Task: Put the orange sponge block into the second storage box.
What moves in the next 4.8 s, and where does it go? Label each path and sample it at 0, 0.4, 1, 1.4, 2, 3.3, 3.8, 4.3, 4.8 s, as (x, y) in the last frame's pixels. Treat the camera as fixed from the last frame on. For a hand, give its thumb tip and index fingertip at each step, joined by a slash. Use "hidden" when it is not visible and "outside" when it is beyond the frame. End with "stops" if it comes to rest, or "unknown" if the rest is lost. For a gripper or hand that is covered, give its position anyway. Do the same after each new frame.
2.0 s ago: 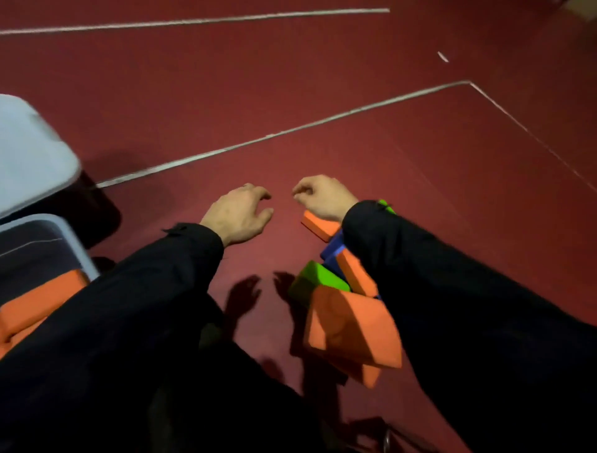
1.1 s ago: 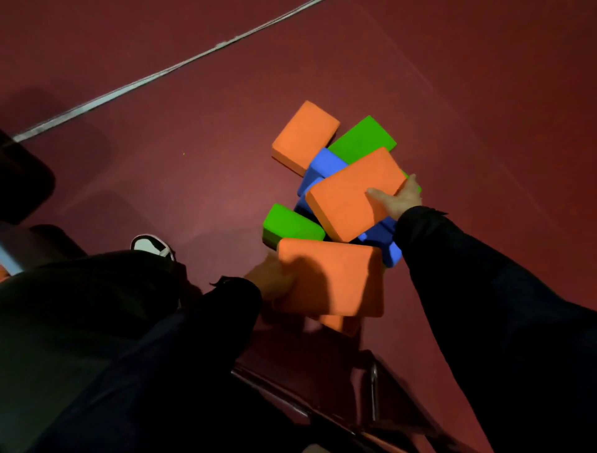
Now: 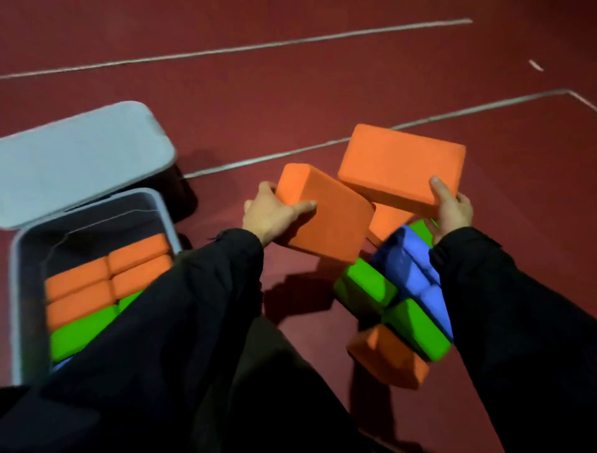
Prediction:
orange sponge block: (322, 213) (65, 185) outside (38, 248) (58, 258) stops
orange sponge block: (402, 169) (218, 112) (81, 197) (103, 221) (120, 236) (126, 232) stops
left hand: (317, 199)/(279, 191) (48, 177)/outside outside (49, 268)/(30, 235) (64, 267)/(55, 248) (88, 299)/(75, 280) (92, 302)/(79, 285) (113, 351)/(97, 331) (104, 330)/(99, 324)
right hand: (429, 178)/(438, 188) (241, 126)/(261, 127) (93, 206)/(87, 162) (112, 226)/(91, 196) (121, 241)/(108, 218) (106, 280)/(110, 258) (108, 302)/(113, 274) (124, 351)/(117, 319) (106, 328)/(110, 312)

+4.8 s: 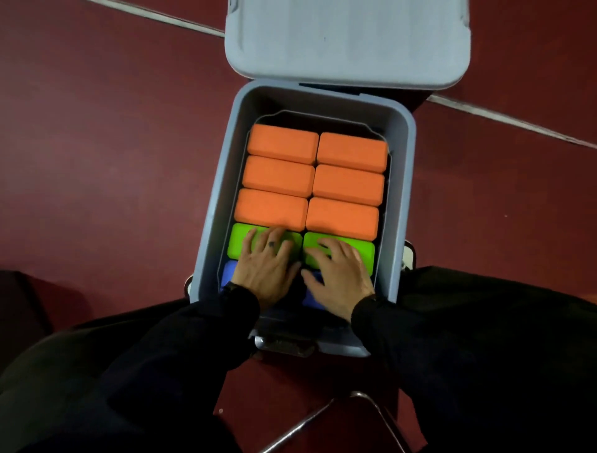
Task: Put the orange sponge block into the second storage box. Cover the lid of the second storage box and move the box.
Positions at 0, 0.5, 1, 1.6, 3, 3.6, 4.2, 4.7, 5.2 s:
left hand: (295, 266)/(287, 248) (301, 177)/(291, 145) (305, 191)/(292, 163) (250, 281)/(240, 256) outside outside outside unknown
right hand: (304, 272)/(307, 248) (320, 181)/(339, 148) (327, 189)/(333, 164) (264, 278)/(259, 265) outside outside outside outside outside

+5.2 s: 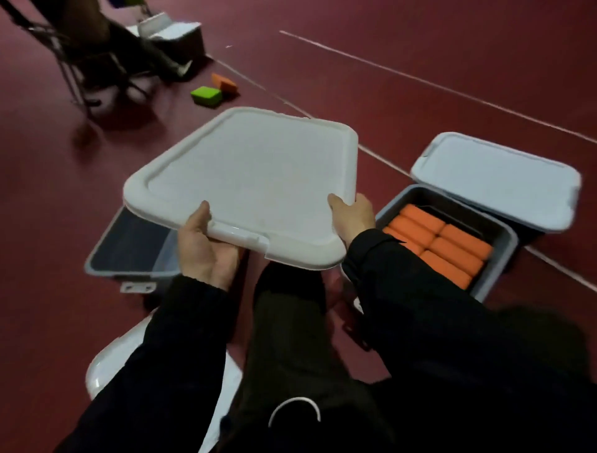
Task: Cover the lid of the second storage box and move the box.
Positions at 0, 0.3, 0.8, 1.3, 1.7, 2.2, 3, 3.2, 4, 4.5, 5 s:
white box lid: (254, 182) (402, 203) (450, 242) (443, 250) (444, 249) (411, 260) (445, 262) (439, 260) (428, 261) (425, 263) (426, 267)
gray storage box: (438, 248) (438, 248) (438, 248) (438, 248) (446, 260) (432, 294) (443, 290) (429, 290) (417, 298) (409, 306) (407, 312)
left hand: (213, 203)/(230, 200) (314, 199)/(296, 209) (366, 239)/(352, 251) (364, 244)/(361, 250) (378, 234)/(371, 240) (377, 307)/(368, 327) (389, 234)/(373, 226) (368, 229)/(352, 242) (360, 237)/(356, 234) (355, 239)/(345, 224) (355, 239)/(353, 226)
right hand: (332, 196)/(339, 200) (473, 232)/(479, 226) (479, 299)/(496, 297) (482, 302)/(502, 301) (482, 300)/(480, 301) (466, 274)/(490, 266) (526, 308)/(533, 328) (520, 301)/(526, 322) (531, 308)/(533, 312) (520, 325)/(526, 316) (514, 310)/(526, 314)

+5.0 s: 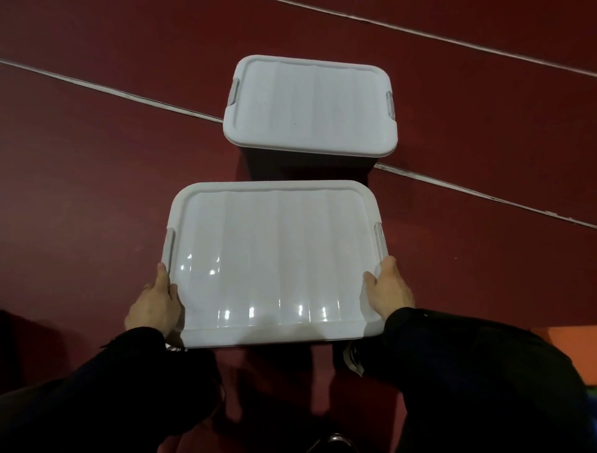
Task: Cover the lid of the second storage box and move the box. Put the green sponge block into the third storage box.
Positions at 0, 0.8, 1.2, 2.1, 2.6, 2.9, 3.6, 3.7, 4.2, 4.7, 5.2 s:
white box lid: (276, 262) (177, 236) (145, 172) (145, 104) stops
gray storage box: (276, 349) (246, 309) (213, 219) (159, 183) stops
gray storage box: outside outside outside outside outside outside outside outside outside (295, 253) (319, 265)
left hand: (170, 286)/(159, 266) (184, 303)/(162, 302) (153, 223)/(163, 245) (199, 180)/(205, 185) (160, 217)/(168, 219) (74, 259)/(86, 265) outside outside (33, 382)/(17, 365) (331, 411)/(335, 370) (370, 371)/(362, 353)
right hand: (370, 273)/(381, 271) (232, 289)/(228, 297) (174, 245)/(166, 249) (233, 223)/(230, 224) (193, 229)/(186, 234) (155, 261)/(151, 261) (132, 323)/(137, 322) (137, 316)/(142, 316) outside/(71, 297) (359, 357)/(353, 336) (383, 317)/(390, 306)

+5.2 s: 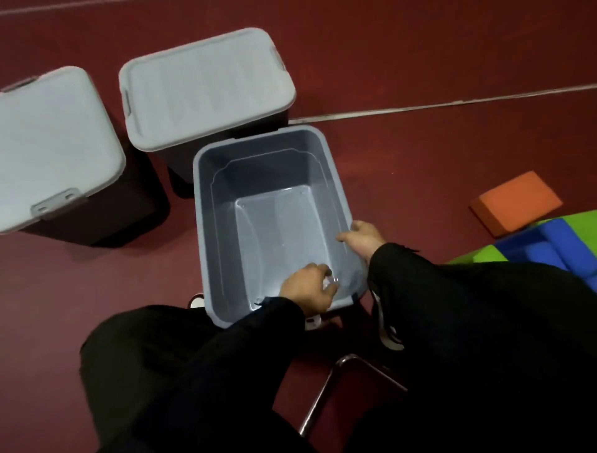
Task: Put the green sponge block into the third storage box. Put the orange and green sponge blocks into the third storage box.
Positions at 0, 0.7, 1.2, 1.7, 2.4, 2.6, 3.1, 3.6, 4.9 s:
gray storage box: (275, 224) (291, 216) stops
green sponge block: (480, 256) (480, 256) (504, 276) (518, 255) (266, 216) (281, 236) (283, 275) (287, 279) hidden
green sponge block: hidden (584, 333) (568, 312) (574, 300) (375, 175) (344, 217) (323, 257) (320, 262) hidden
left hand: (337, 283)/(329, 275) (502, 220)/(493, 213) (464, 278)/(504, 264) (505, 259)/(510, 232) (250, 241)/(233, 190) (263, 267)/(254, 216) (261, 304)/(269, 256) (266, 298)/(278, 262) (549, 246)/(530, 230)
right hand: (335, 239)/(341, 228) (583, 234)/(578, 235) (538, 337)/(564, 335) (561, 332)/(575, 291) (407, 190)/(415, 124) (362, 230)/(360, 181) (350, 266)/(323, 234) (333, 279)/(319, 239) (581, 288)/(585, 293)

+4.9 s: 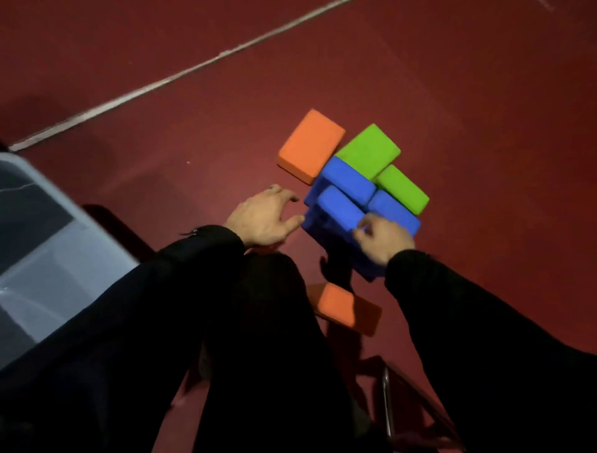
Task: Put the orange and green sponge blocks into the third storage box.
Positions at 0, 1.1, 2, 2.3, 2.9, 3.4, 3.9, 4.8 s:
orange sponge block: (344, 309) (316, 211) (76, 197) outside outside outside outside (20, 338)
green sponge block: (403, 190) (395, 180) (277, 113) outside outside outside (27, 305) (74, 271)
left hand: (302, 219)/(294, 200) (307, 228)/(288, 178) (97, 234)/(4, 160) outside outside outside (24, 383)/outside (253, 211)/(250, 190)
right hand: (353, 232)/(359, 232) (389, 191)/(409, 171) (291, 98)/(302, 48) (23, 191)/(28, 107) outside (20, 309)/outside (70, 298)/(56, 275) (369, 203)/(375, 198)

